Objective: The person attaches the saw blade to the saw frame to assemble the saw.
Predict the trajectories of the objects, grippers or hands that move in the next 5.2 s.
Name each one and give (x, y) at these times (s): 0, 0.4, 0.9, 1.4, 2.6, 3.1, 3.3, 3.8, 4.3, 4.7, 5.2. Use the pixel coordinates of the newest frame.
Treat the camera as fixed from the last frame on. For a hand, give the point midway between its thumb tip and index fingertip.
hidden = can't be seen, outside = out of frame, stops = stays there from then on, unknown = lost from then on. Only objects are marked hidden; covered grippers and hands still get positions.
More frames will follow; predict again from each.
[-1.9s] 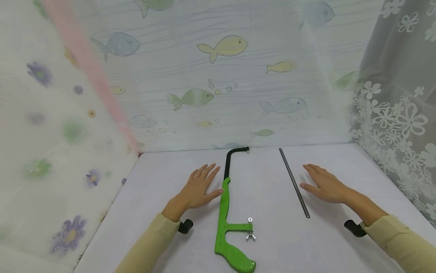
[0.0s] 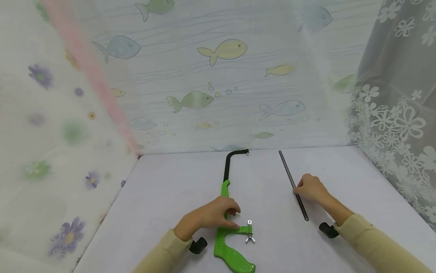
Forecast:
thin metal saw blade: (293, 184) (293, 185) (293, 185) (293, 185) (293, 183) (278, 185) (274, 187) (267, 187) (262, 184) stops
left hand: (237, 221) (239, 228) (239, 231) (240, 233) stops
right hand: (295, 189) (296, 190) (296, 189) (296, 189) (293, 188) (278, 191) (274, 193) (266, 192) (262, 189) stops

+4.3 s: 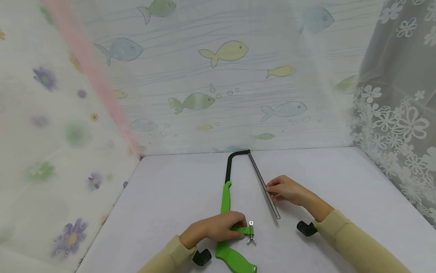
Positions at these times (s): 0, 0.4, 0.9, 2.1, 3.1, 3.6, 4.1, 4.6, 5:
thin metal saw blade: (264, 185) (264, 185) (263, 185) (250, 187) stops
right hand: (263, 190) (263, 190) (262, 190) (249, 196) (251, 207) (255, 238) (254, 248) (252, 247) (251, 246)

